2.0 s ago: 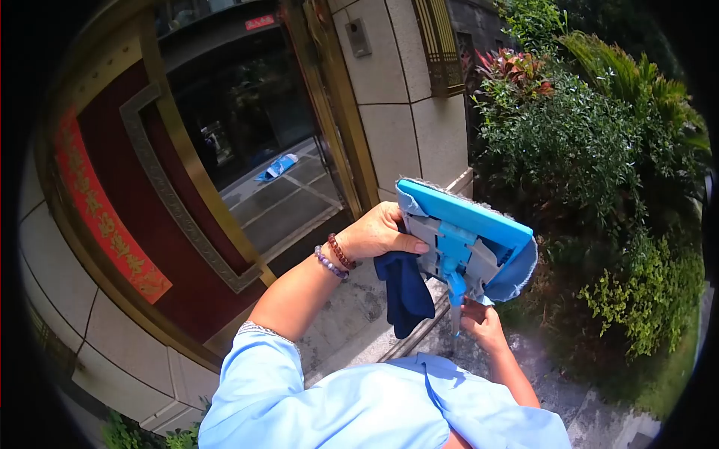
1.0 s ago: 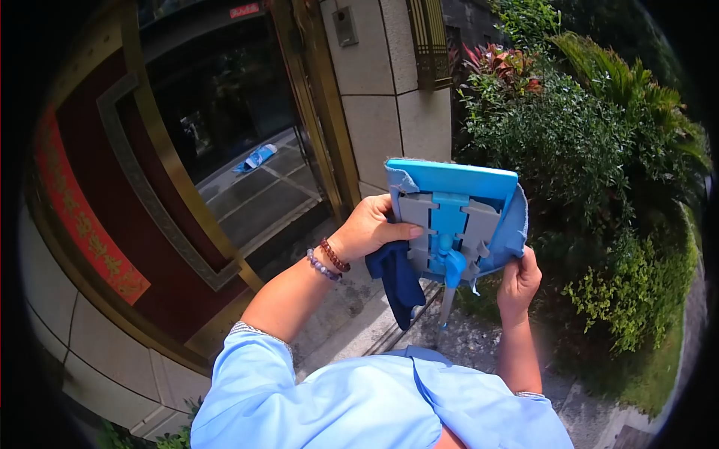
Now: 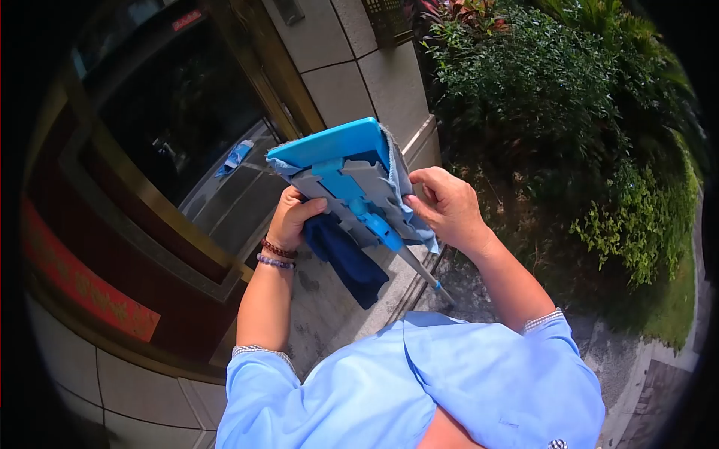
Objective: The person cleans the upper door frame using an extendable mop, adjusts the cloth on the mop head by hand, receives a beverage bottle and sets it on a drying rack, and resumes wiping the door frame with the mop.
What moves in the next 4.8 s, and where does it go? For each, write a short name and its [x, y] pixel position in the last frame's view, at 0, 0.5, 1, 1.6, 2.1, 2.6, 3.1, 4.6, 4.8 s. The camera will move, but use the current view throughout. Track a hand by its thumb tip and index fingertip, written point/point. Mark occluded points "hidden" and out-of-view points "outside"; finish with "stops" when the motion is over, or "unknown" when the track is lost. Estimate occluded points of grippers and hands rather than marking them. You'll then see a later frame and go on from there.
blue flat mop with cloth pad: [354, 196] [354, 176] [340, 154] [357, 174] [385, 189] [398, 178] [406, 172] [405, 161] [417, 156]
dark blue rag: [346, 260] [333, 237] [354, 267] [327, 249] [338, 227] [352, 210] [376, 201] [378, 196] [387, 194]
left hand: [324, 206]/[327, 183] [326, 177]/[315, 164] [372, 181]/[359, 186] [340, 189]/[336, 187] [383, 153]/[357, 110] [373, 137]/[381, 109] [380, 130]/[401, 106] [365, 124]/[395, 102] [374, 120]/[402, 95]
right hand: [412, 198]/[414, 180] [395, 173]/[395, 162] [388, 178]/[392, 168] [401, 184]/[406, 173] [394, 183]/[407, 174] [413, 204]/[416, 182] [428, 225]/[435, 212] [426, 216]/[437, 189] [426, 223]/[446, 188]

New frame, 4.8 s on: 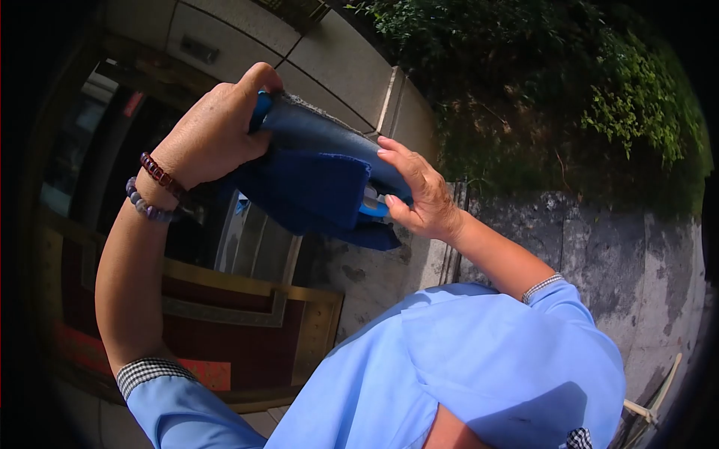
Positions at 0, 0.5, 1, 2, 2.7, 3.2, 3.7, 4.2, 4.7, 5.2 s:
blue flat mop with cloth pad: [328, 137] [323, 116] [319, 105] [330, 153] [332, 162] [332, 164] [331, 161] [320, 173] [334, 157] [345, 154]
dark blue rag: [312, 195] [320, 179] [307, 168] [284, 206] [301, 213] [299, 216] [302, 227] [294, 263] [326, 265] [339, 249]
left hand: [257, 132]/[271, 89] [251, 128]/[277, 82] [246, 106]/[272, 49] [287, 141]/[278, 81] [283, 137]/[270, 91] [283, 131]/[268, 90] [284, 135]/[268, 97] [250, 194]/[222, 151] [309, 194]/[303, 175] [325, 188]/[310, 169]
right hand: [387, 197]/[384, 151] [381, 197]/[391, 135] [389, 182]/[384, 132] [379, 180]/[382, 148] [375, 186]/[376, 148] [376, 183]/[384, 154] [343, 160]/[350, 125] [350, 132]/[350, 117] [350, 116]/[349, 106] [362, 116]/[360, 104]

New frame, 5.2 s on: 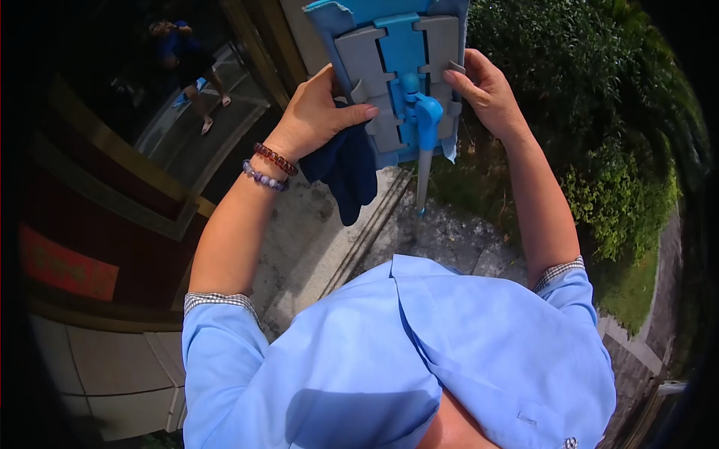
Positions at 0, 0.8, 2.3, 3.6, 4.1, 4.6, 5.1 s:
blue flat mop with cloth pad: [407, 88] [416, 84] [505, 92] hidden [398, 153] [242, 225] [212, 220]
dark blue rag: [344, 171] [407, 246] [449, 216] hidden [421, 278] [348, 288] [294, 268]
left hand: [374, 105]/[358, 79] [437, 197]/[428, 175] [481, 184]/[475, 185] unknown
right hand: [446, 70]/[443, 60] [464, 75]/[466, 67] [482, 265]/[485, 256] unknown

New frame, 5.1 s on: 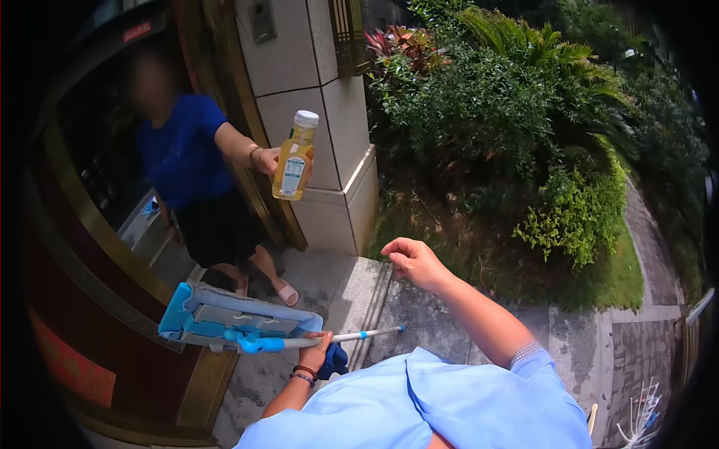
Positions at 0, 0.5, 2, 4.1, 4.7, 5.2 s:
blue flat mop with cloth pad: [238, 326] [248, 328] hidden [542, 273] [531, 259] [550, 256]
dark blue rag: [334, 360] hidden hidden [461, 349] [478, 383] [487, 375]
bottle of yellow drink: [294, 159] [309, 205] outside outside outside outside
left hand: [331, 335]/[328, 337] [316, 341]/[314, 342] [466, 376]/[456, 374] [490, 321]/[479, 323] [509, 351]/[504, 349] [519, 354]/[509, 347]
right hand: [386, 258]/[383, 251] [299, 209]/[314, 185] [529, 422]/[524, 411] outside outside outside

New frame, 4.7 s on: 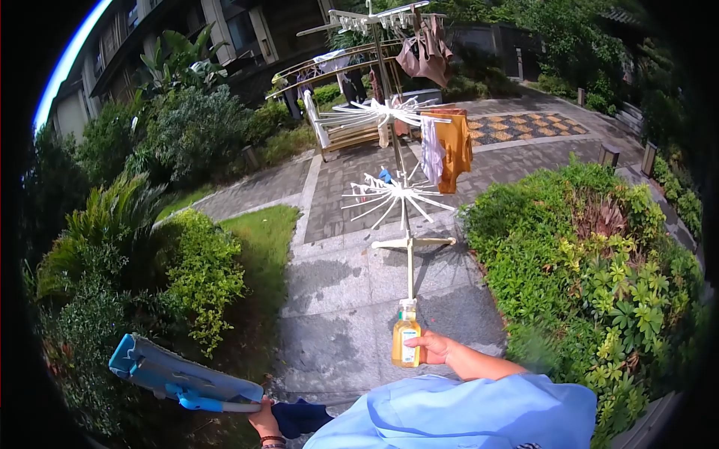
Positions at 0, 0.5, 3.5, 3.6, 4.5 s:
blue flat mop with cloth pad: [185, 382] [186, 361] hidden [215, 355] [224, 376]
dark blue rag: [300, 418] [300, 405] hidden hidden [353, 415]
bottle of yellow drink: [407, 337] [418, 333] hidden [539, 326] [531, 323]
left hand: [264, 397]/[264, 402] [272, 384]/[272, 389] unknown

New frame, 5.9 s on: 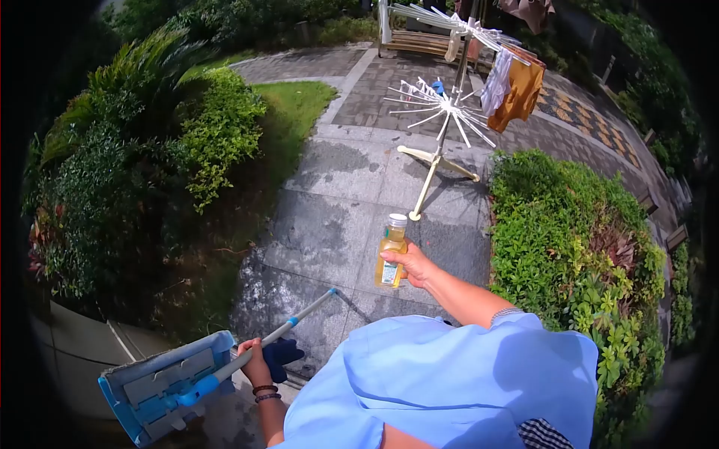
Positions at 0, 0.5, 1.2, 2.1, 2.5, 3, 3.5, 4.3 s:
blue flat mop with cloth pad: [178, 391] [178, 338] [227, 164] [212, 228] [209, 219] [212, 211] [212, 214] [113, 432]
dark blue rag: [282, 357] [295, 322] [347, 204] [343, 232] [338, 228] [342, 222] [337, 216] [242, 336]
bottle of yellow drink: [392, 254] [428, 141] [480, 7] [464, 12] [466, 13] [467, 13] hidden hidden
left hand: [256, 341]/[256, 344] [265, 304]/[264, 309] [311, 189]/[311, 192] [300, 222]/[299, 224] [297, 218]/[297, 220] [300, 210]/[301, 214] [302, 201]/[303, 208] [180, 335]/[190, 336]
right hand: [382, 254]/[387, 244] [419, 139]/[426, 134] [478, 8]/[478, 1] [456, 7]/[472, 8] [458, 12]/[477, 10] [460, 9]/[478, 10] outside [295, 288]/[283, 281]

